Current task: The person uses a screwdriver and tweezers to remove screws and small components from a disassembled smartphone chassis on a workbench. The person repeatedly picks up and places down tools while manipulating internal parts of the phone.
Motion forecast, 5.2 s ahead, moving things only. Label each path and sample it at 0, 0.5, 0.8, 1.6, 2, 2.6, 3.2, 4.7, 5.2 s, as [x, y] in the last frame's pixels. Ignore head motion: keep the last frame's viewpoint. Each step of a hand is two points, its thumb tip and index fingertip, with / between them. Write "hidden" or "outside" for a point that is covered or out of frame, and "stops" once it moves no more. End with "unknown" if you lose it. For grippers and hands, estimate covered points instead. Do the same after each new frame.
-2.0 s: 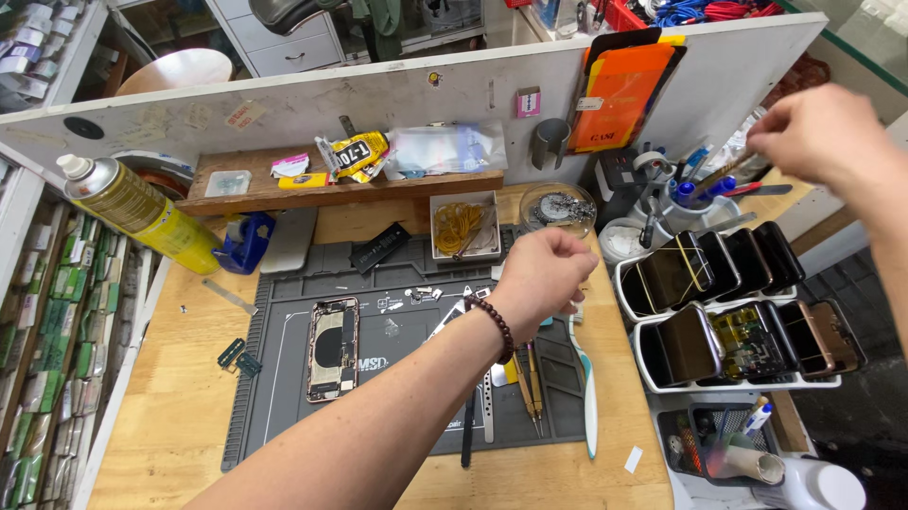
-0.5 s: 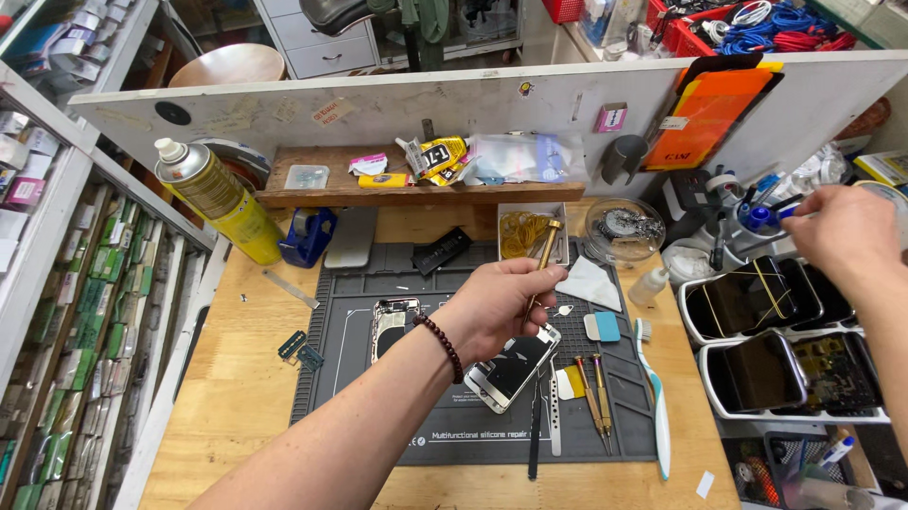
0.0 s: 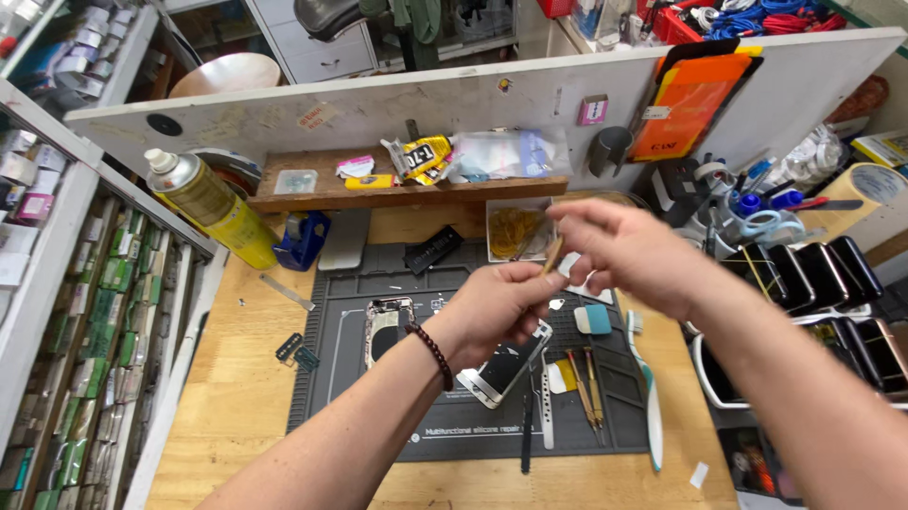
brass precision screwdriver: [552, 258] [424, 294] [363, 319] [340, 317] [350, 326] [386, 376] [374, 367] [342, 351] [367, 360]
open smartphone chassis: [387, 329] [387, 329] [387, 329] [387, 329] [387, 329] [381, 348] stops
left hand: [558, 279]/[560, 294] [382, 299]/[394, 307] [324, 317]/[334, 320] [303, 327]/[309, 330] [307, 341]/[317, 344] [352, 410]/[340, 337] stops
right hand: [571, 229]/[553, 220] [444, 268]/[447, 266] [371, 299]/[383, 297] [334, 302]/[349, 293] [346, 309]/[362, 314] [382, 374]/[390, 356] [374, 362]/[380, 344] [338, 351]/[336, 328] [361, 336]/[378, 332]

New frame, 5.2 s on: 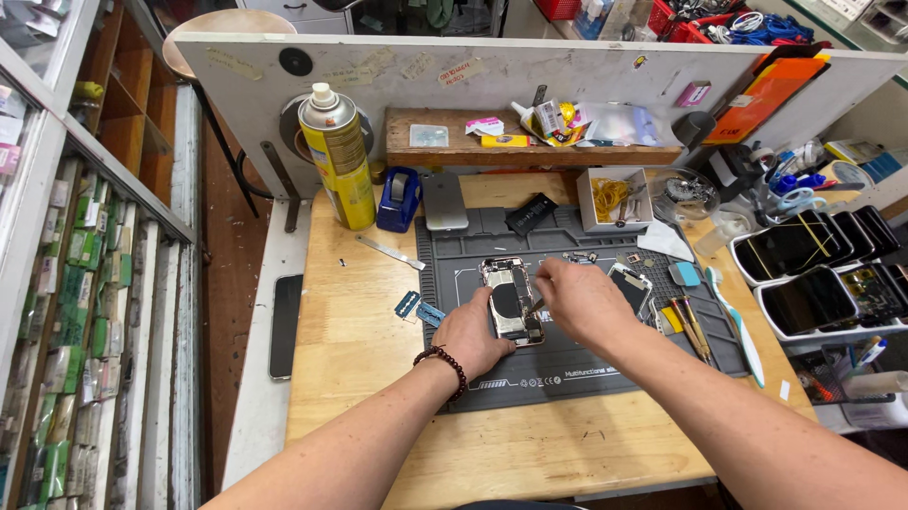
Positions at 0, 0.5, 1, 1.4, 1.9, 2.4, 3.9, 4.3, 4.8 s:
brass precision screwdriver: [536, 305] [530, 295] [533, 287] [562, 288] [570, 293] [582, 296] [573, 323] [571, 316] [576, 312]
left hand: [512, 349]/[487, 292] [512, 347]/[486, 288] [505, 330]/[486, 295] [519, 316]/[513, 309] [519, 312]/[516, 314] [447, 277]/[445, 275] [499, 316]/[488, 313] stops
right hand: [536, 281]/[541, 279] [536, 300]/[539, 286] [539, 293]/[530, 277] [562, 287]/[558, 269] [568, 289]/[570, 279] [584, 287]/[587, 278] [555, 317]/[563, 291] [556, 318]/[564, 290] [571, 301]/[581, 271]

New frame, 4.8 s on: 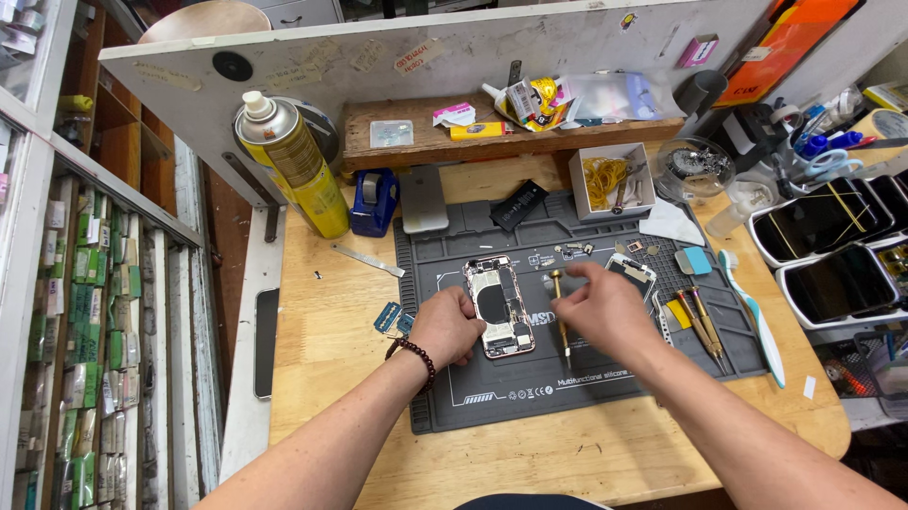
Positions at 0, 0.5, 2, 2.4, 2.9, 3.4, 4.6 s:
brass precision screwdriver: [562, 320] [720, 302] [712, 316] stops
silver tweezers: [663, 323] [663, 323] [560, 296] [532, 326] [514, 332] [506, 331] [525, 333]
left hand: [483, 324]/[471, 320] [483, 324]/[470, 319] [482, 325]/[469, 319] [483, 322]/[467, 321] [480, 322]/[469, 320] [481, 321]/[468, 321] [509, 311]/[468, 302]
right hand: [559, 305]/[571, 269] [719, 302]/[727, 298] [562, 305]/[567, 302] [545, 330]/[544, 334] [532, 333]/[534, 329] [525, 331]/[532, 331] [542, 340]/[539, 324]

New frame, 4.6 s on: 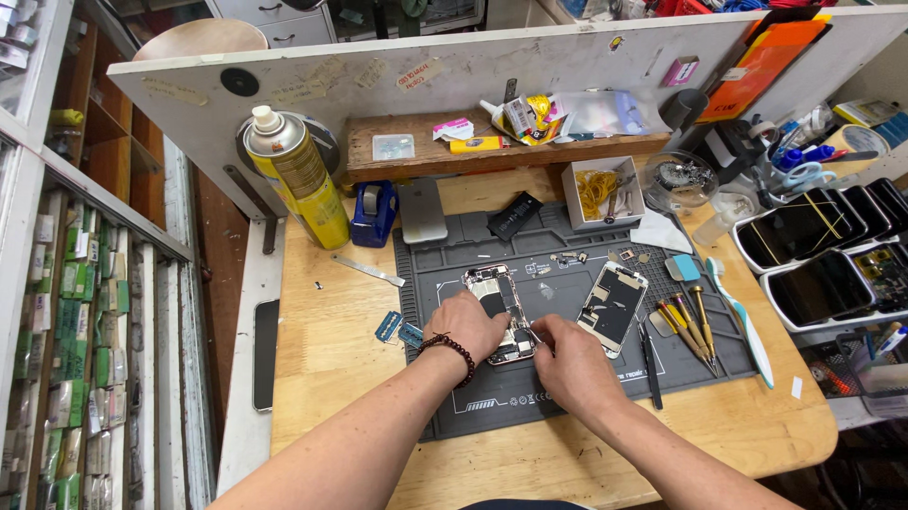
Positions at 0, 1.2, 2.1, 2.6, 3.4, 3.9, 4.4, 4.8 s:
silver tweezers: [532, 334] [531, 327] [536, 308] [507, 278] [512, 276] stops
right hand: [542, 345]/[538, 330] [538, 335]/[537, 333] [538, 312]/[538, 307] [510, 285]/[510, 273] [514, 279]/[516, 276] [515, 279]/[515, 277] [517, 285]/[520, 277] [521, 285]/[522, 276]

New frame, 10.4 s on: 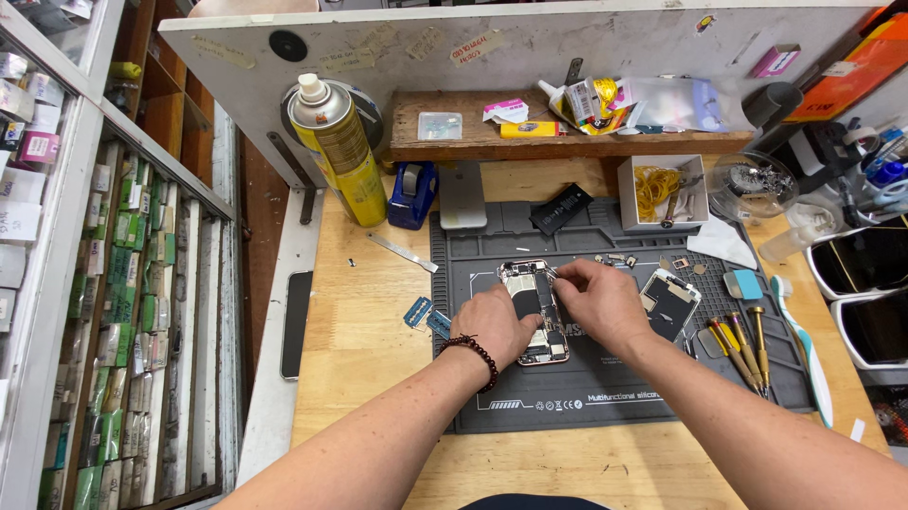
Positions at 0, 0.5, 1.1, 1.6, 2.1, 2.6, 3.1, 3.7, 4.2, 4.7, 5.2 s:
left hand: [540, 320]/[501, 306] [540, 320]/[502, 305] [540, 321]/[502, 307] [539, 320]/[503, 307] [540, 320]/[501, 306] [540, 320]/[503, 306] [540, 320]/[502, 305] [539, 321]/[502, 306] [526, 291]/[505, 286] [536, 266]/[527, 260] [539, 267]/[529, 257]

